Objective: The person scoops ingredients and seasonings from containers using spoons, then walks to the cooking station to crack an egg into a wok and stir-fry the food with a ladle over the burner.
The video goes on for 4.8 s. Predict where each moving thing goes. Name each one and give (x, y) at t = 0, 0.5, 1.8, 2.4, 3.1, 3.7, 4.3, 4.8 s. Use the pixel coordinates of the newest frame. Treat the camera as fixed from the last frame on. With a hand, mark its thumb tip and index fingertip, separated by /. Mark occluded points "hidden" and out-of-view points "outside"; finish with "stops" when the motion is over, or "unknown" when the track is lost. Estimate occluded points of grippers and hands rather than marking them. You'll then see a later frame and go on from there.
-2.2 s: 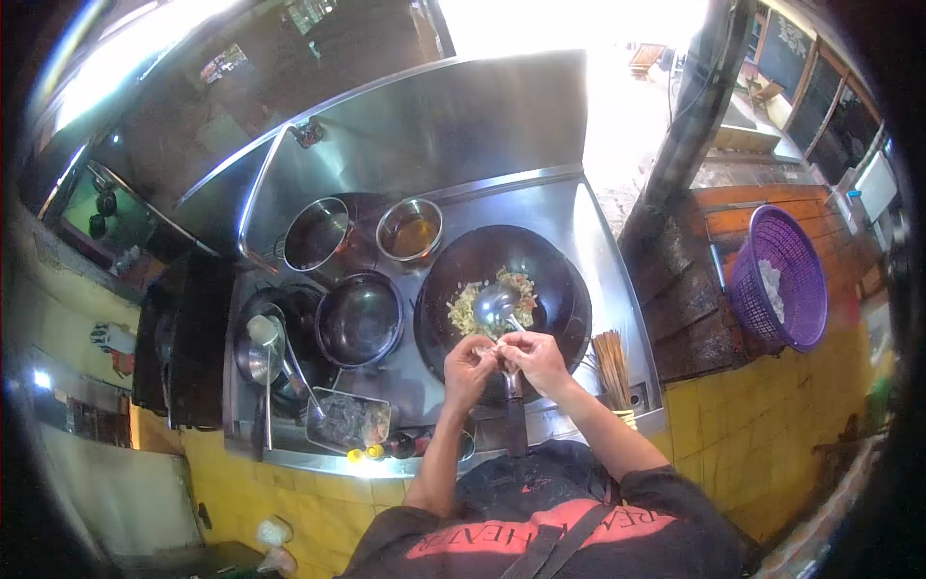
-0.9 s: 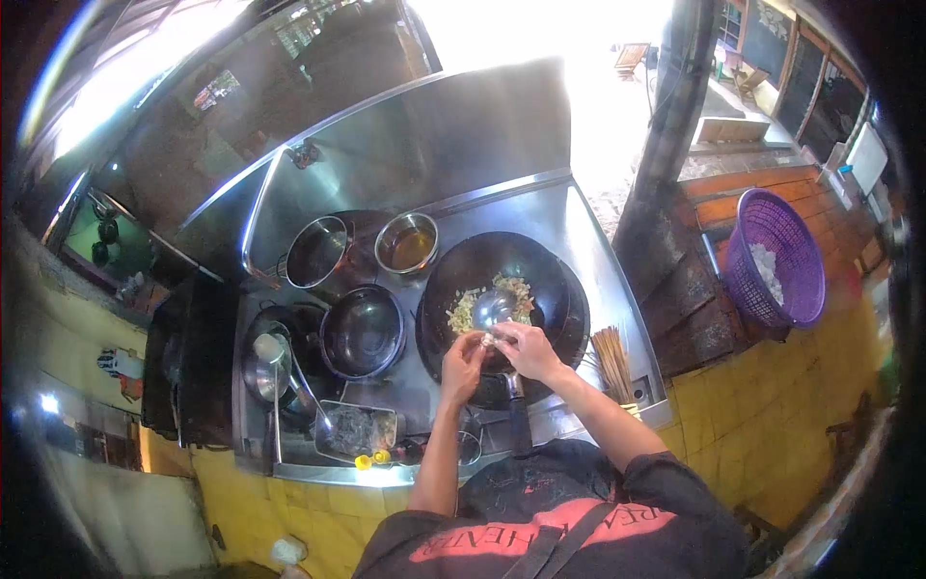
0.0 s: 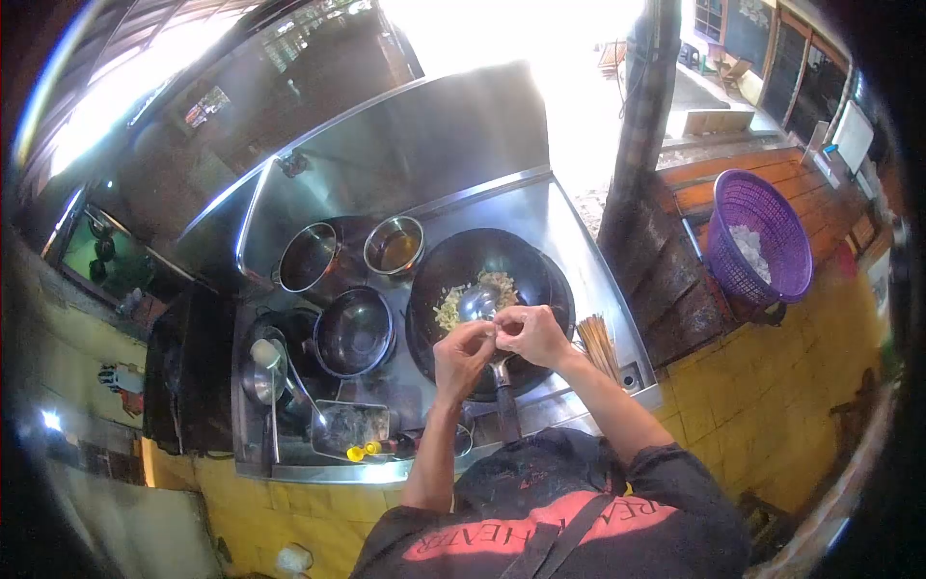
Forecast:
black wok with handle: (483, 297) (483, 297) (483, 297) (481, 295) (481, 296) (488, 336) (480, 299) (478, 296)
long steel ladle: (480, 305) (480, 305) (508, 328) (537, 318) (515, 349) (528, 367) (525, 308) (540, 328)
left hand: (490, 336)/(491, 326) (477, 321)/(467, 299) (468, 342)/(461, 329) (519, 419)/(508, 416) (522, 395)/(523, 399) (548, 437)/(547, 447) (518, 401)/(516, 407) (518, 398)/(516, 403)
right hand: (500, 332)/(497, 320) (510, 322)/(506, 316) (544, 359)/(542, 330) (564, 389)/(572, 373) (578, 398)/(582, 385) (623, 415)/(616, 399) (593, 386)/(590, 355) (568, 391)/(569, 383)

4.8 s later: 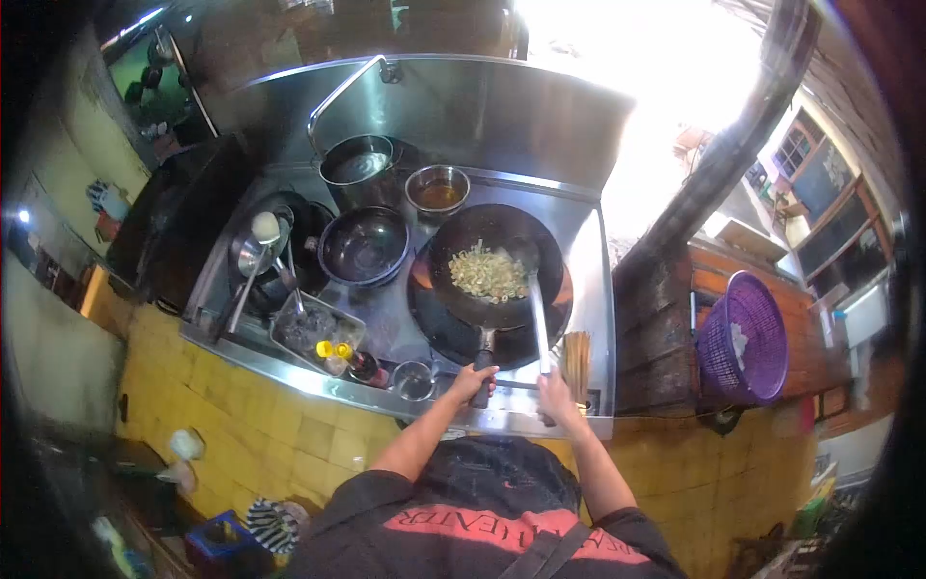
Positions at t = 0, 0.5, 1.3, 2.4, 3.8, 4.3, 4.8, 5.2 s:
black wok with handle: (495, 266) (494, 266) (497, 292) (498, 269) (499, 290) (497, 268) (495, 266) (482, 307)
long steel ladle: (538, 318) (509, 310) (541, 344) (518, 311) (555, 311) (554, 300) (517, 329) (524, 332)
left hand: (497, 367)/(491, 372) (504, 366)/(498, 372) (507, 382)/(505, 393) (503, 370)/(498, 376) (512, 404)/(508, 413) (501, 372)/(496, 375) (502, 369)/(498, 374) (526, 373)/(525, 380)
right hand: (543, 381)/(547, 375) (556, 383)/(556, 363) (597, 410)/(592, 385) (555, 381)/(559, 368) (605, 393)/(609, 362) (571, 376)/(580, 355) (567, 390)/(567, 366) (590, 393)/(585, 367)

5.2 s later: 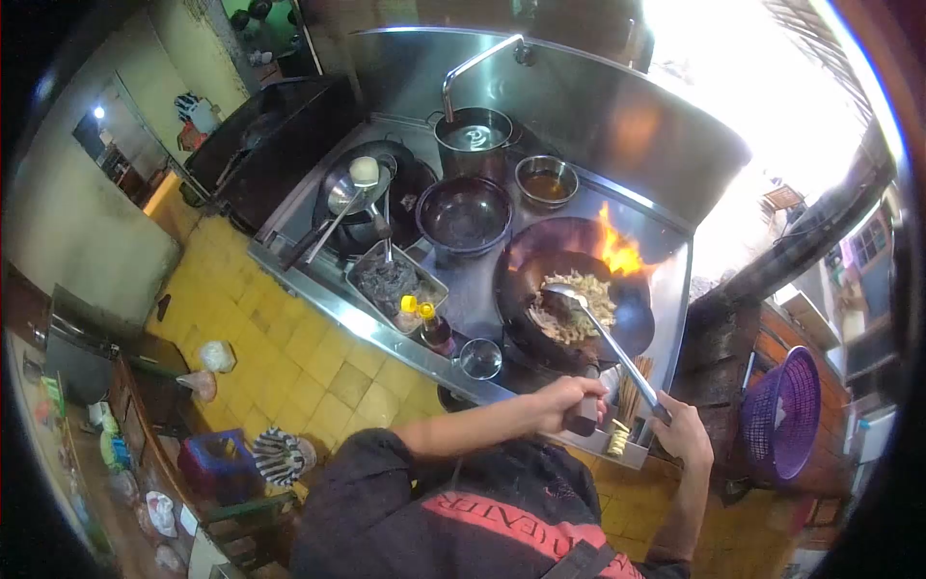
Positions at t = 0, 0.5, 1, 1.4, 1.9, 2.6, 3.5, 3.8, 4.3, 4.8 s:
black wok with handle: (570, 307) (575, 292) (587, 276) (586, 274) (586, 274) (586, 274) (586, 274) (586, 274) (585, 271) (582, 294)
long steel ladle: (611, 343) (607, 354) (622, 314) (621, 336) (626, 354) (648, 350) (615, 321) (631, 326) (606, 320) (615, 370)
dark sauce bottle with red label and yellow cap: (438, 333) (438, 333) (438, 333) (438, 333) (450, 329) (499, 218) (451, 332) (446, 336) stops
left hand: (602, 383)/(599, 390) (580, 389)/(573, 397) (561, 375)/(554, 377) (461, 370)/(434, 352) (464, 315)/(453, 300) (538, 247)/(535, 238) (453, 307)/(437, 297) (444, 319)/(420, 307) (559, 380)/(552, 385) (566, 397)/(562, 404)
right hand: (651, 419)/(655, 393) (640, 436)/(648, 405) (622, 411)/(641, 385) (600, 417)/(620, 400) (589, 440)/(610, 429) (619, 431)/(637, 415) (618, 395)/(622, 381) (633, 395)/(639, 381) (613, 393)/(617, 381) (638, 442)/(642, 423)

